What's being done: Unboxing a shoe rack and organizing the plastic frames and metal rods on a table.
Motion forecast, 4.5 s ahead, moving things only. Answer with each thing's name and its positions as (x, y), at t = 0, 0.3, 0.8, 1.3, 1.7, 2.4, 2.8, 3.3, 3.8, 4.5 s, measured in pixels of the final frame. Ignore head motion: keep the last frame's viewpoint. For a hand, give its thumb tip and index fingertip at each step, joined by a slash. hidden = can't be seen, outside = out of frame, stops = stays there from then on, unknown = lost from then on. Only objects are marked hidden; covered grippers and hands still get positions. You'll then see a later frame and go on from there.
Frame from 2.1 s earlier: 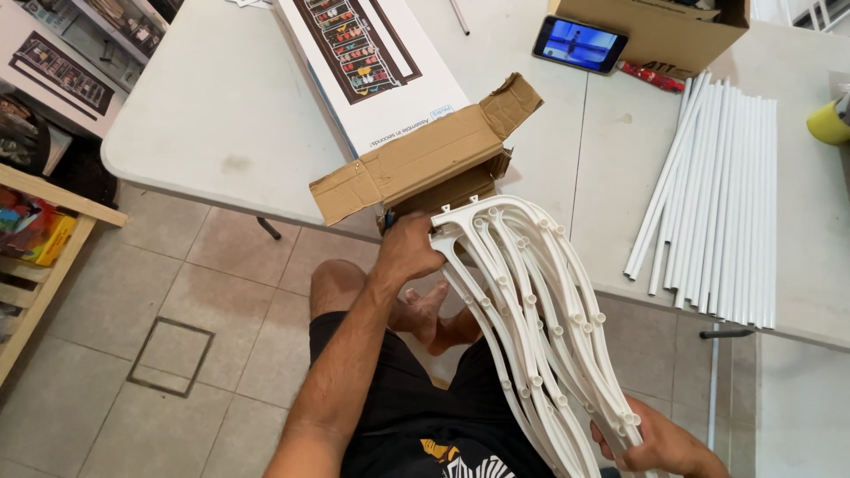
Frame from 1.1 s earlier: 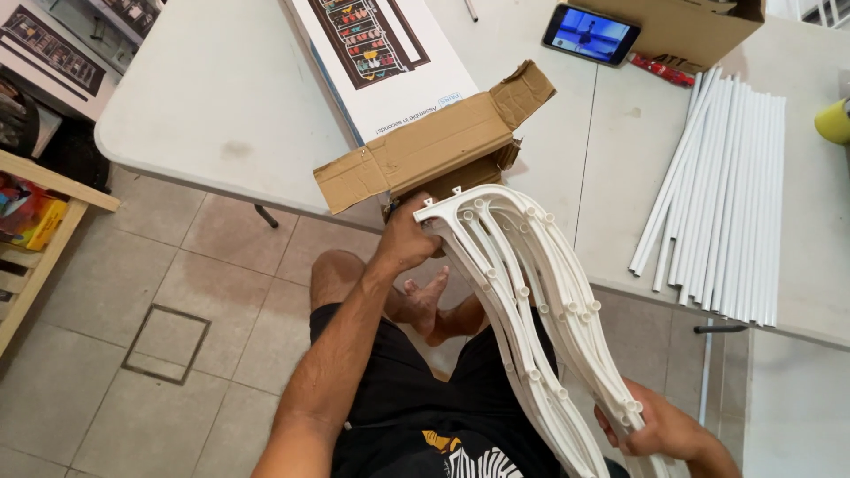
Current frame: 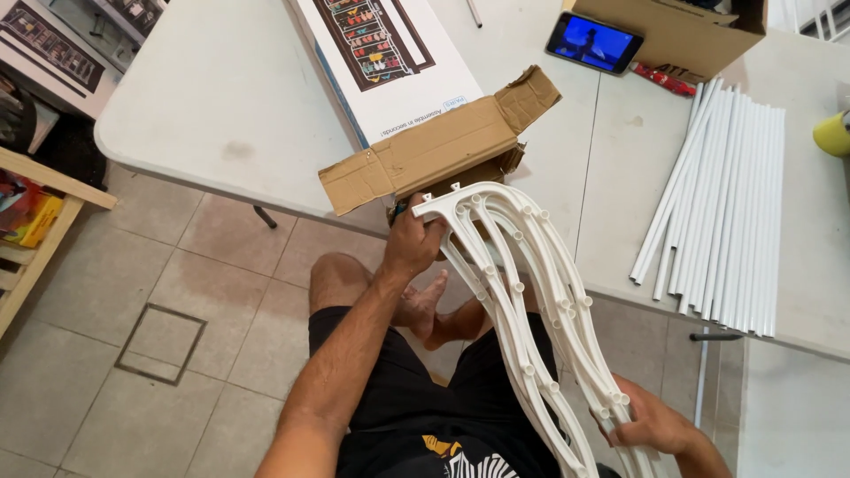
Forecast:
bundle of curved white plastic frames: (547, 312) (548, 317) (559, 313) (555, 300) (558, 300) (533, 296) (542, 297) (537, 284) (521, 259) (489, 243)
white and blue shoe rack box: (385, 69) (385, 69) (385, 69) (383, 59) (385, 60) (381, 26) (392, 29) (383, 30) (377, 27) (378, 46)
left hand: (443, 213)/(435, 212) (434, 218)/(431, 221) (445, 222)/(424, 186) (396, 181)/(403, 152) (401, 179)/(407, 185) (435, 193)/(434, 179) (439, 226)/(436, 203) (479, 163)/(481, 141) (472, 164)/(469, 147) (466, 215)/(473, 189)
right hand: (608, 440)/(587, 406) (581, 425)/(570, 392) (619, 428)/(595, 393) (601, 419)/(589, 393) (588, 404)/(574, 369) (512, 238)/(518, 228) (592, 342)/(554, 315) (559, 330)/(553, 311) (538, 269)/(540, 256) (460, 236)/(509, 201)

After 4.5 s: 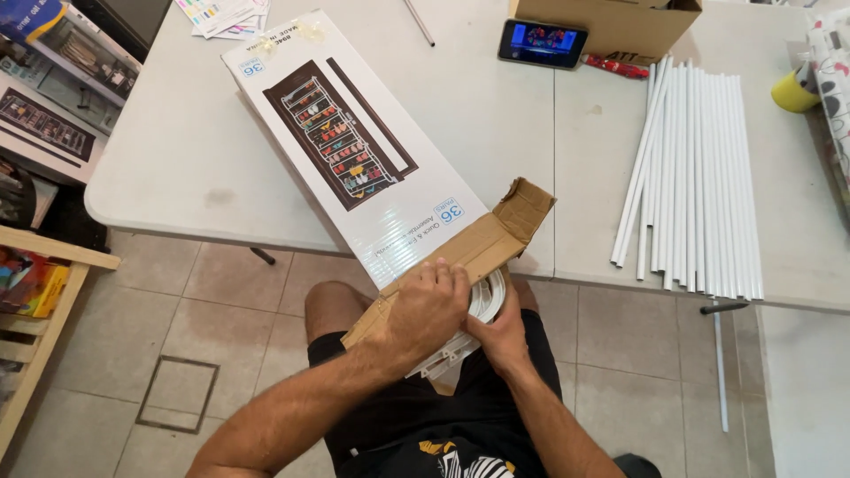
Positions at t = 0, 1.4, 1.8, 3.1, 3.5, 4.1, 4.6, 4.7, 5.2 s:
bundle of curved white plastic frames: (478, 312) (480, 306) (483, 307) hidden hidden outside outside outside outside
white and blue shoe rack box: (356, 153) (357, 140) (357, 142) hidden hidden outside outside outside hidden

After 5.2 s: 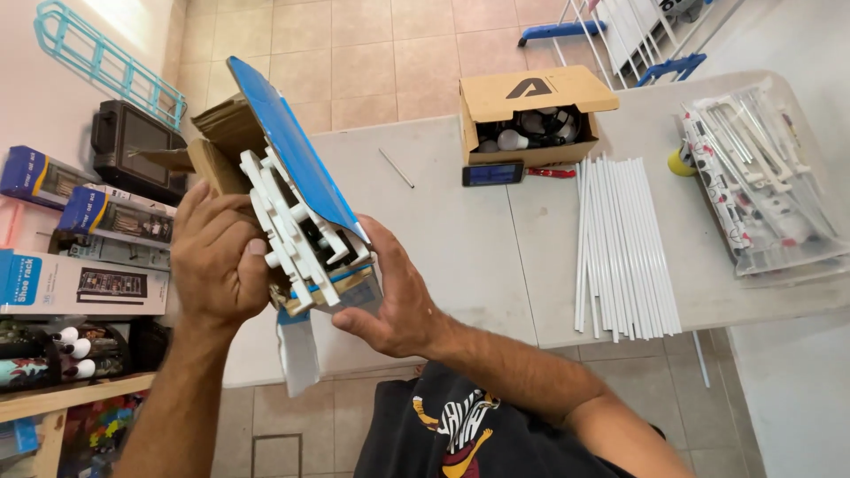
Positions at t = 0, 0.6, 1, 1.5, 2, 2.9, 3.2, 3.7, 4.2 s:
bundle of curved white plastic frames: (295, 228) (283, 244) (325, 264) (351, 270) (366, 278) (382, 277) (387, 279) (391, 292) (396, 285)
white and blue shoe rack box: (299, 232) (277, 248) (309, 262) (330, 265) (346, 269) (362, 279) (364, 288) (367, 297) (374, 280)
left hand: (260, 239)/(258, 248) (326, 324)/(310, 307) (381, 329)/(348, 313) (397, 329)/(378, 321) (424, 340)/(388, 322) (382, 306)/(362, 213) (384, 309)/(366, 225) (375, 315)/(360, 237) (366, 284)/(377, 219)
right hand: (336, 318)/(359, 218) (352, 261)/(323, 185) (427, 261)/(366, 203) (424, 266)/(403, 215) (448, 298)/(465, 260) (466, 320)/(472, 301) (483, 360)/(474, 288) (464, 280)/(480, 292) (474, 302)/(478, 307)

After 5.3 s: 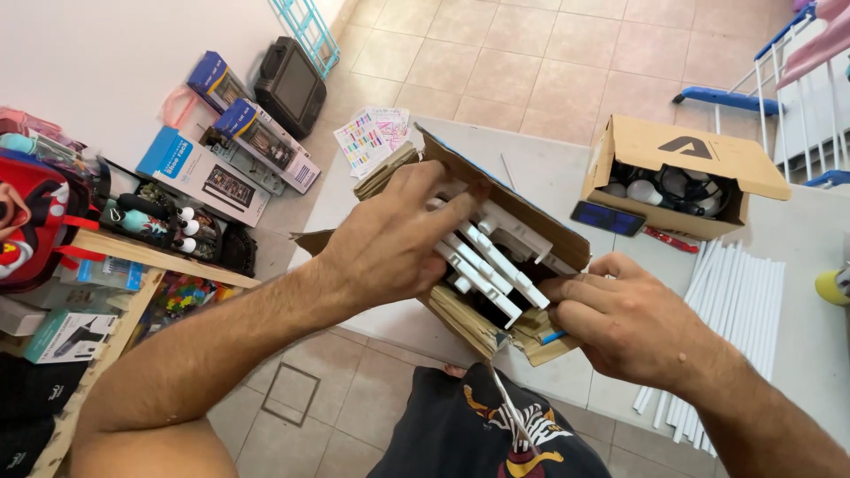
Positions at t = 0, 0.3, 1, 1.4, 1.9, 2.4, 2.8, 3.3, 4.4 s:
bundle of curved white plastic frames: (485, 259) (484, 273) (481, 292) (483, 290) (470, 266) (466, 254) (456, 241) (461, 246) (469, 275)
white and blue shoe rack box: (465, 266) (464, 267) (462, 275) (457, 273) (461, 260) (456, 248) (448, 239) (448, 237) (458, 266)
left hand: (429, 252)/(476, 197) (431, 242)/(466, 203) (435, 284)/(480, 242) (427, 274)/(492, 242) (428, 253)/(449, 198) (415, 294)/(420, 249) (442, 289)/(435, 265) (451, 304)/(438, 245) (463, 329)/(436, 274)
right hand: (571, 305)/(568, 325) (559, 320)/(543, 306) (551, 339)/(509, 283) (561, 325)/(546, 323) (539, 322)/(523, 278) (543, 325)/(520, 251) (519, 276)/(525, 245) (518, 247)/(506, 224) (525, 289)/(534, 283)

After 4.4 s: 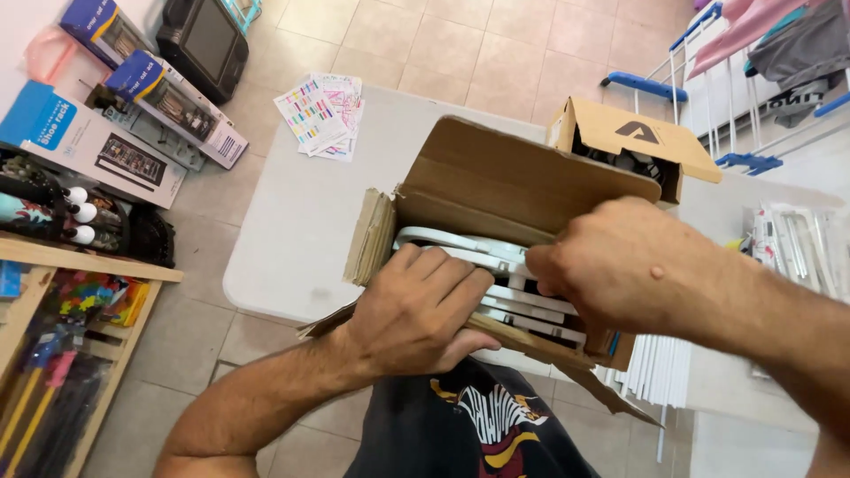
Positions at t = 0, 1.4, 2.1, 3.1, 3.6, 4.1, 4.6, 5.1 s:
bundle of curved white plastic frames: (505, 281) (532, 300) (506, 325) (494, 338) (498, 354) (502, 359) (521, 348) (498, 349)
white and blue shoe rack box: (491, 272) (490, 290) (492, 299) (480, 326) (483, 342) (493, 348) (511, 338) (483, 333)
left hand: (510, 343)/(478, 285) (519, 298)/(500, 279) (511, 300)/(441, 287) (487, 312)/(474, 291) (498, 326)/(452, 316) (504, 313)/(444, 339) (512, 359)/(475, 347) (520, 410)/(464, 364)
right hand: (561, 293)/(569, 286) (604, 289)/(589, 305) (586, 349)/(564, 339) (594, 357)/(546, 343) (601, 356)/(544, 356) (572, 382)/(555, 358) (572, 362)/(587, 360) (569, 371)/(609, 368)

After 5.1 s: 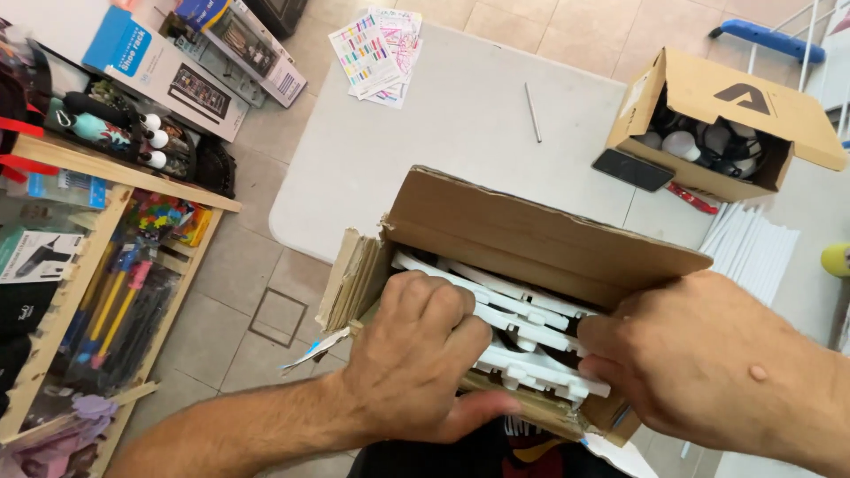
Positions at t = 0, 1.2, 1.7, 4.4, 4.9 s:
bundle of curved white plastic frames: (511, 332) (419, 229) (419, 220) hidden hidden
white and blue shoe rack box: (498, 312) (456, 253) (467, 229) (453, 264) (453, 264)
bunch of white metal rods: (730, 246) (730, 246) (730, 246) (659, 291) (666, 292)
left hand: (516, 408)/(469, 342) (573, 354)/(583, 340) (582, 365)/(569, 301) unknown
right hand: (590, 367)/(638, 373) (609, 312)/(623, 323) (629, 307)/(617, 317) (669, 286)/(698, 287) (681, 285)/(703, 286)

